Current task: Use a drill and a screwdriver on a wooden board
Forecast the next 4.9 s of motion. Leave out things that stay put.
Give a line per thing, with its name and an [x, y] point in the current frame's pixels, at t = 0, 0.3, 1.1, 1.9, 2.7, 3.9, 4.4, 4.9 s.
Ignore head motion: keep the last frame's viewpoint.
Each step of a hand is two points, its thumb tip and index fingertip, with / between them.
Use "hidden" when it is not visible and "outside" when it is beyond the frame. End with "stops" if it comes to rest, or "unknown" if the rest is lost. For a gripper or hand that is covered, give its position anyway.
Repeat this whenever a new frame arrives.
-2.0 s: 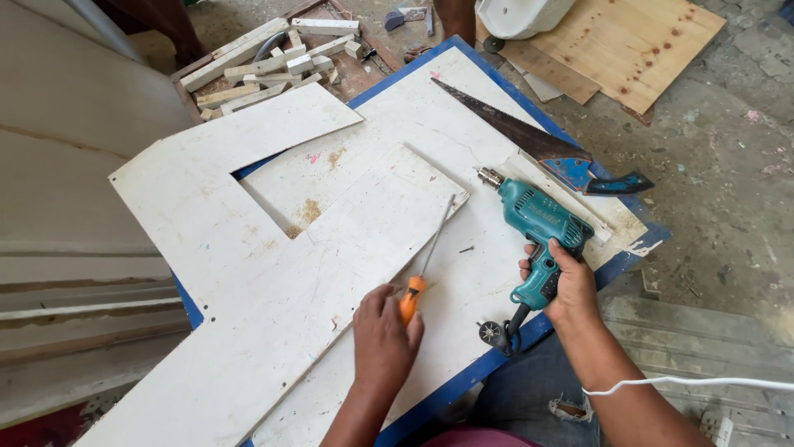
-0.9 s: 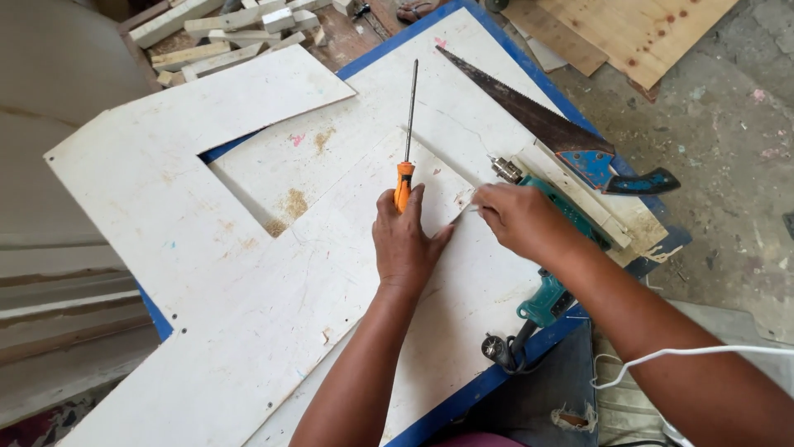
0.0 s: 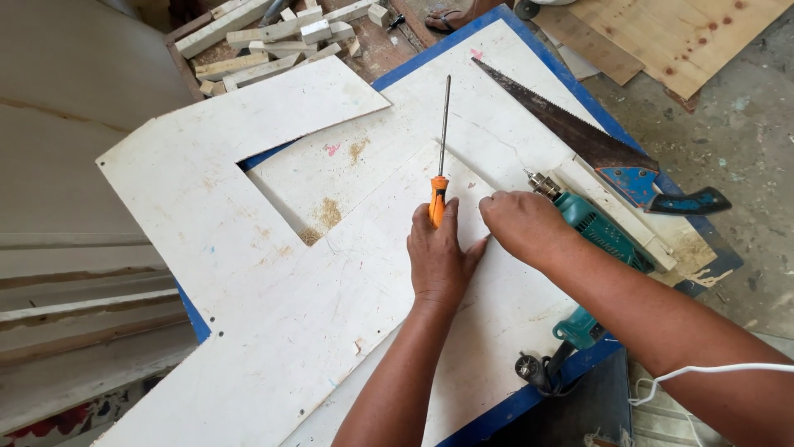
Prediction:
orange-handled screwdriver: [439, 184] [438, 184] [547, 139] [680, 201] [573, 161] [525, 160] [512, 177] [522, 160]
left hand: [481, 239]/[455, 202] [484, 239]/[456, 199] [498, 251]/[471, 182] [500, 243]/[494, 205] [501, 247]/[511, 183] [500, 217]/[496, 215] [505, 212]/[499, 208] [502, 208]/[498, 215]
right hand: [503, 213]/[502, 221] [493, 214]/[495, 213] [544, 169]/[542, 165] [772, 194]/[755, 186] [610, 89]/[613, 85] [566, 111]/[528, 71] [463, 153]/[513, 112] [486, 140]/[546, 104]

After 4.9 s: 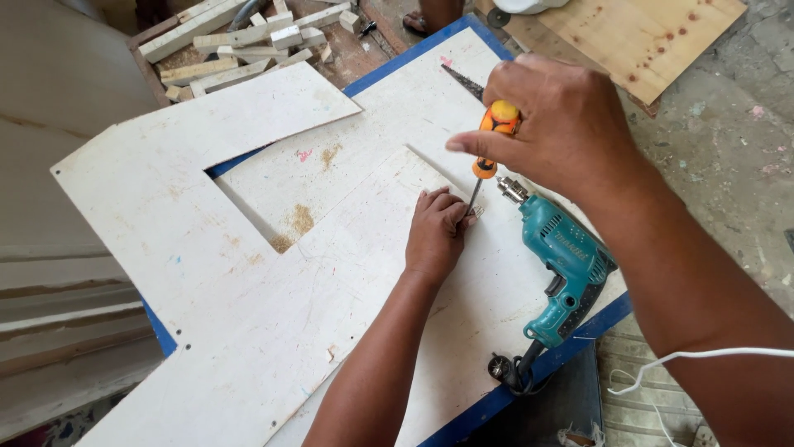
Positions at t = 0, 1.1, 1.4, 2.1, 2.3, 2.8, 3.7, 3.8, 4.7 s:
orange-handled screwdriver: [485, 166] [485, 175] [494, 183] [489, 181] [486, 184] [494, 153] [486, 158] stops
left hand: [473, 213]/[470, 219] [476, 216]/[467, 220] [475, 216]/[471, 220] [472, 215]/[469, 220] [490, 222]/[468, 218] [531, 159]/[519, 160] [512, 165]/[486, 176] [502, 154]/[506, 160] [530, 190]/[521, 170]
right hand: [450, 147]/[507, 112] [483, 159]/[462, 120] [487, 174]/[456, 124] [488, 181]/[452, 110] [456, 171]/[501, 148] [464, 157]/[478, 128] [488, 48]/[463, 44] [492, 55]/[465, 55] [461, 104]/[422, 85]

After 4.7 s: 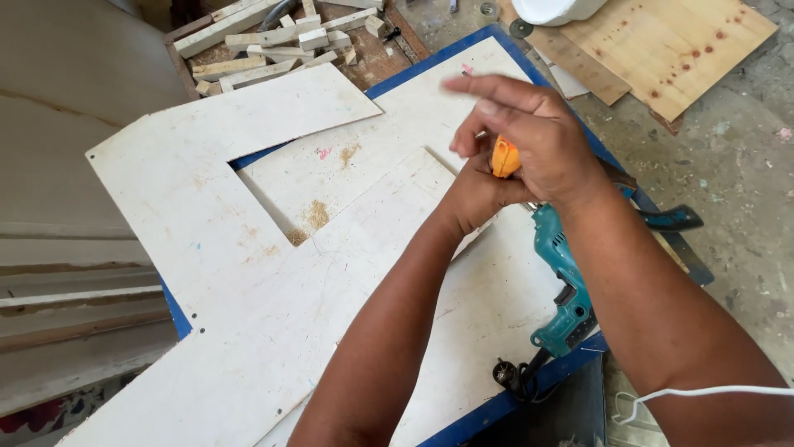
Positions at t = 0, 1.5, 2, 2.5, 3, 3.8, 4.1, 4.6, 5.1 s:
orange-handled screwdriver: [504, 164] [511, 180] [511, 178] [527, 171] [528, 185] [503, 182] [495, 181] [510, 162] [518, 171]
left hand: [544, 195]/[536, 175] [533, 176]/[523, 187] [526, 184]/[507, 192] [534, 181]/[528, 175] [554, 201]/[562, 188] [518, 177]/[504, 188] [528, 196]/[524, 180] [532, 211]/[535, 190] [526, 193]/[523, 193]
right hand: [482, 106]/[445, 87] [517, 129]/[489, 128] [538, 124]/[504, 110] [565, 108]/[542, 87] [500, 156]/[457, 147] [541, 77]/[512, 63] [462, 140]/[429, 132] [463, 171]/[430, 155] [478, 163]/[450, 142]

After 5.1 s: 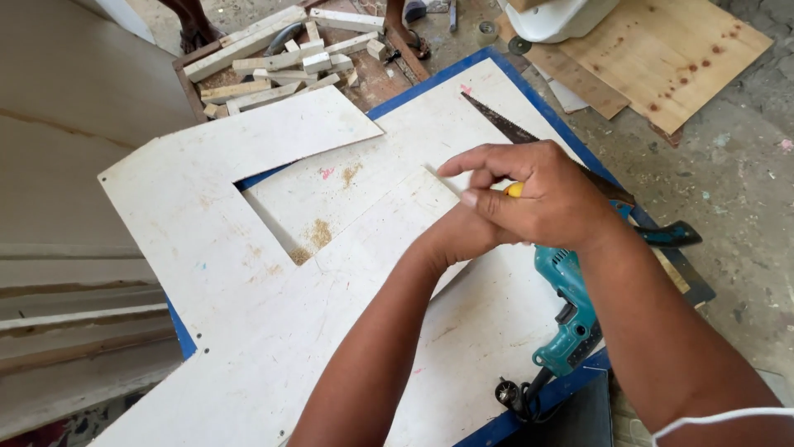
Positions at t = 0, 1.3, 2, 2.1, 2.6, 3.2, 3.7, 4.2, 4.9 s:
orange-handled screwdriver: [512, 192] hidden hidden [506, 168] [505, 183] [503, 200] [498, 207] hidden hidden
left hand: [522, 211]/[519, 211] [515, 198]/[506, 202] [531, 192]/[521, 208] [532, 205]/[525, 214] [514, 199]/[520, 210] [525, 203]/[526, 205] [524, 212]/[518, 206] [517, 202]/[509, 208] [525, 199]/[517, 213]
right hand: [471, 190]/[444, 170] [495, 113]/[469, 104] [499, 121]/[478, 107] [471, 159]/[445, 137] [483, 129]/[457, 120] [475, 140]/[454, 128] [515, 128]/[486, 114] [538, 113]/[513, 88] [533, 127]/[506, 110]

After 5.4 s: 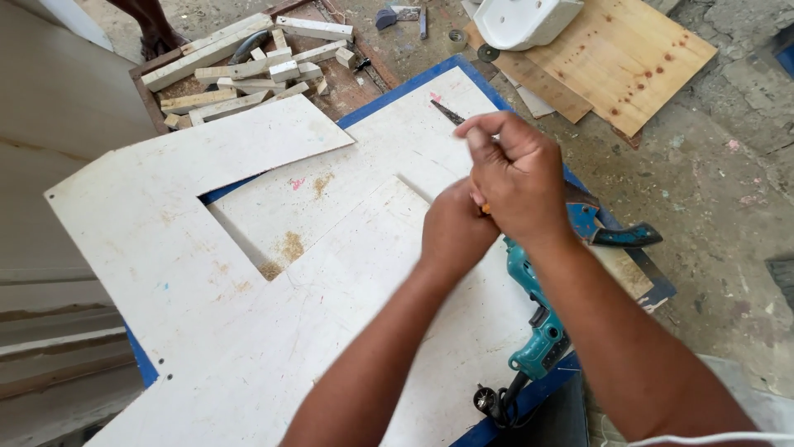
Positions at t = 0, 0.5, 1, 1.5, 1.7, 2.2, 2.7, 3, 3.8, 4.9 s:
orange-handled screwdriver: [485, 209] [491, 202] [498, 194] [473, 203] [478, 203] [488, 202] hidden hidden hidden hidden
left hand: [499, 208]/[487, 213] [511, 204]/[496, 208] [527, 236]/[519, 236] [501, 204]/[493, 216] [504, 213]/[492, 221] [499, 208]/[485, 228] [495, 214]/[486, 231] [495, 214]/[485, 226] [494, 204]/[483, 217] [487, 192]/[483, 196]
right hand: [473, 130]/[455, 132] [447, 172]/[422, 154] [454, 211]/[421, 187] [449, 153]/[427, 130] [440, 176]/[410, 162] [440, 196]/[416, 167] [476, 127]/[454, 117] [455, 184]/[421, 170] [440, 139]/[423, 133] [440, 146]/[415, 124]

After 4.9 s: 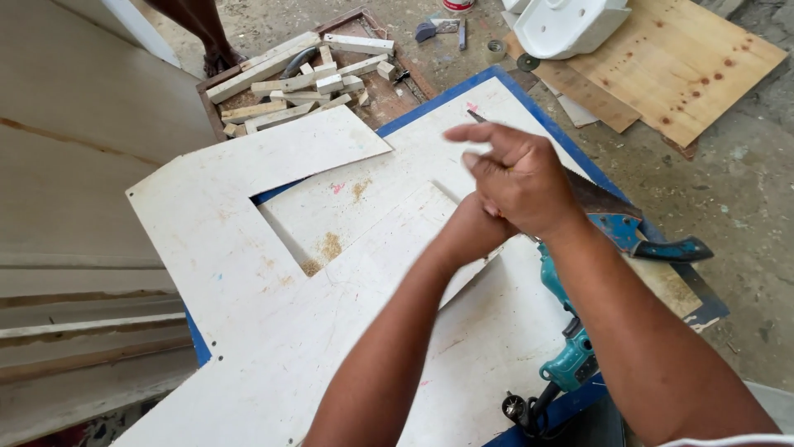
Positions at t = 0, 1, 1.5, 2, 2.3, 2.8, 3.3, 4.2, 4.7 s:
orange-handled screwdriver: hidden [491, 196] [497, 202] [503, 208] [507, 211] [511, 215] [507, 210] [500, 200] [508, 217]
left hand: [519, 202]/[515, 205] [532, 232]/[525, 229] [516, 222]/[517, 231] [520, 217]/[512, 224] [536, 234]/[528, 241] [534, 225]/[525, 230] [535, 222]/[523, 232] [535, 217]/[524, 209] [525, 216]/[522, 225]
right hand: [473, 157]/[449, 136] [446, 205]/[418, 180] [486, 153]/[464, 146] [508, 143]/[484, 133] [462, 231]/[423, 201] [486, 164]/[472, 139] [529, 139]/[513, 115] [457, 214]/[419, 189] [477, 167]/[462, 150]

